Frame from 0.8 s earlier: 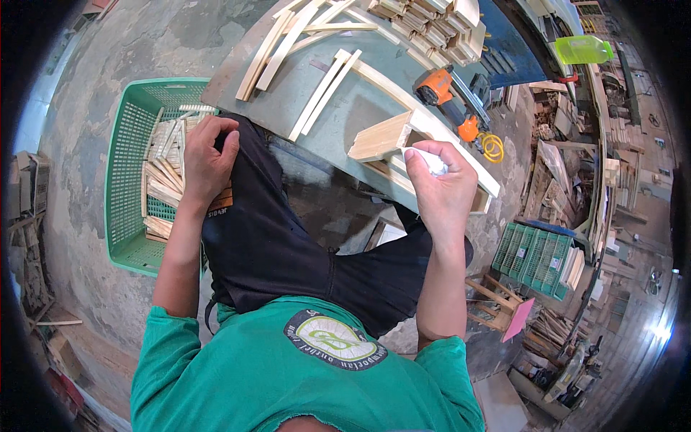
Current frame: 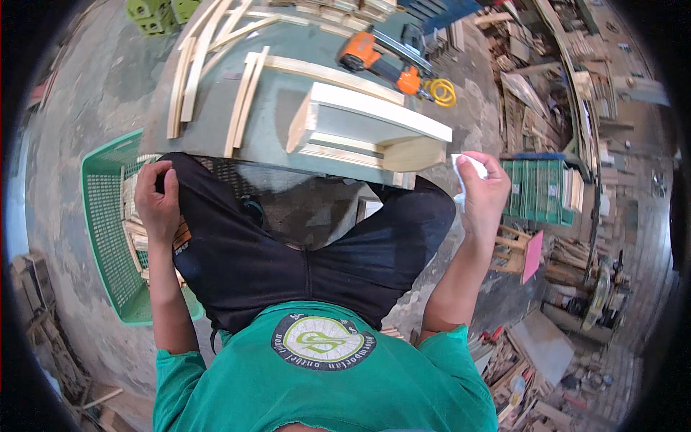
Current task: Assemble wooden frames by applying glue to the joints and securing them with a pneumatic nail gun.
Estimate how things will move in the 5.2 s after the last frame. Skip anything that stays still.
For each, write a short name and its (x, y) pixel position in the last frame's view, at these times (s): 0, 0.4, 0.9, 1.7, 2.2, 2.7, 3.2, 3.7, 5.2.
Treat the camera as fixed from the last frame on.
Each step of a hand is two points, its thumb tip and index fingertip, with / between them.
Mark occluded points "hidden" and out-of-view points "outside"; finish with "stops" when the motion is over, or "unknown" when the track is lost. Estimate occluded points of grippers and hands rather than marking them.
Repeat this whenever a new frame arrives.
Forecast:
small white glue bottle: (470, 168) (463, 168) (462, 172) (264, 186) (201, 132) stops
thin pale wooden slat: (250, 96) (250, 96) (250, 96) (250, 96) (252, 75) (271, 105) (306, 166) (372, 162) (376, 133)
left hand: (170, 171)/(168, 165) (170, 168)/(168, 164) (169, 168)/(167, 165) (270, 194)/(269, 181) (253, 109)/(238, 103) (268, 132)/(258, 125) (238, 99)/(239, 76) (262, 112)/(268, 100) (297, 108)/(294, 119)
right hand: (462, 155)/(464, 154) (451, 157)/(450, 157) (449, 163)/(449, 163) (289, 227)/(291, 198) (294, 253)/(292, 239) (278, 210)/(292, 176) (366, 209)/(349, 208) (443, 191)/(431, 179) (443, 150)/(445, 147)

